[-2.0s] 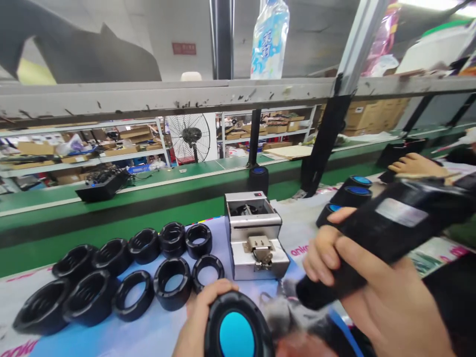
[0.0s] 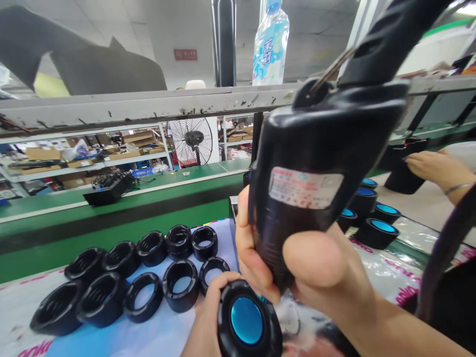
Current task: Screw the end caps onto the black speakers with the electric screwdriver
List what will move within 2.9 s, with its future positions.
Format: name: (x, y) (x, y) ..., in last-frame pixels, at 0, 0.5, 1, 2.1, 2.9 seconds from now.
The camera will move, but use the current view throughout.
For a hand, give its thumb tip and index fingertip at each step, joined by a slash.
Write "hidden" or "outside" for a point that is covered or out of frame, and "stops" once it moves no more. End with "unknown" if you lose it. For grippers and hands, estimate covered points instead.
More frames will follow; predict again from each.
black electric screwdriver: (312, 183) (280, 206) hidden (190, 210) (277, 223)
left hand: (255, 325)/(243, 280) (237, 263)/(242, 279) outside/(243, 278) (273, 316)/(254, 269) (238, 287)/(239, 278)

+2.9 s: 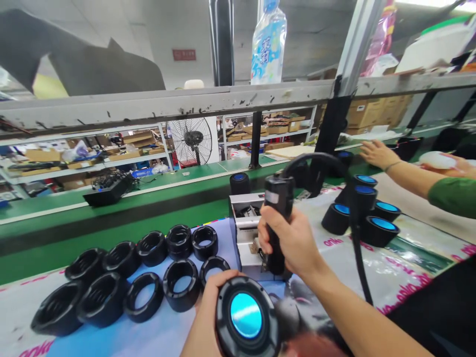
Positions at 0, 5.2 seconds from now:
black electric screwdriver: (277, 220) (223, 275)
black speaker with blue-centered end cap: (247, 317) outside
left hand: (238, 284)/(239, 276) (172, 312)/(191, 312)
right hand: (262, 199)/(269, 217) (222, 289)/(216, 277)

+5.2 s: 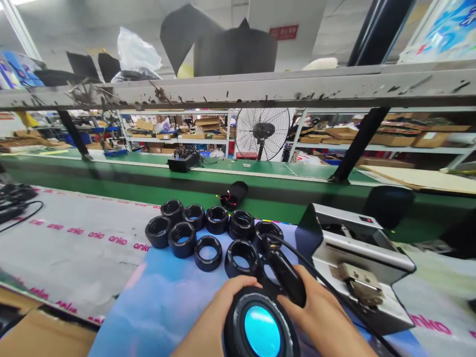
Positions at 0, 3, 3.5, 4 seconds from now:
black electric screwdriver: (286, 276) hidden hidden outside
black speaker with blue-centered end cap: (261, 329) (280, 332) (277, 330) (303, 334)
left hand: (253, 279)/(265, 290) (272, 283)/(275, 287) (275, 279)/(281, 283) (293, 276)/(305, 293)

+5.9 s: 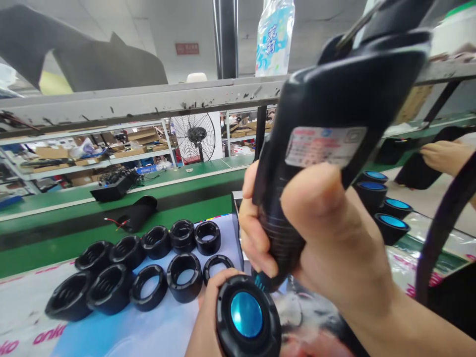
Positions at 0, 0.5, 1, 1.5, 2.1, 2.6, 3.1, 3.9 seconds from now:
left hand: (256, 283)/(250, 270) (246, 294)/(237, 268) (262, 345)/(231, 270) outside/(245, 269) (284, 342)/(244, 260) (252, 298)/(243, 267) (235, 271)/(245, 275) (279, 348)/(238, 267)

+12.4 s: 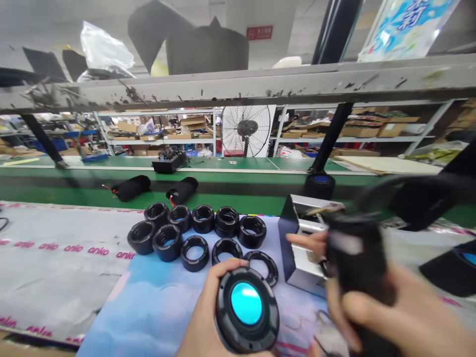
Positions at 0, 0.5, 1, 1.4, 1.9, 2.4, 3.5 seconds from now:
black electric screwdriver: hidden (468, 209) (402, 230) (416, 217) hidden hidden (410, 217)
black speaker with blue-centered end cap: (247, 307) (295, 310) (292, 308) (303, 305) (302, 307) (306, 306) (305, 304)
left hand: outside/(239, 266) (290, 254)/(286, 269) (290, 255)/(288, 273) (308, 281)/(293, 268) outside/(293, 268) outside/(302, 271) outside/(293, 265)

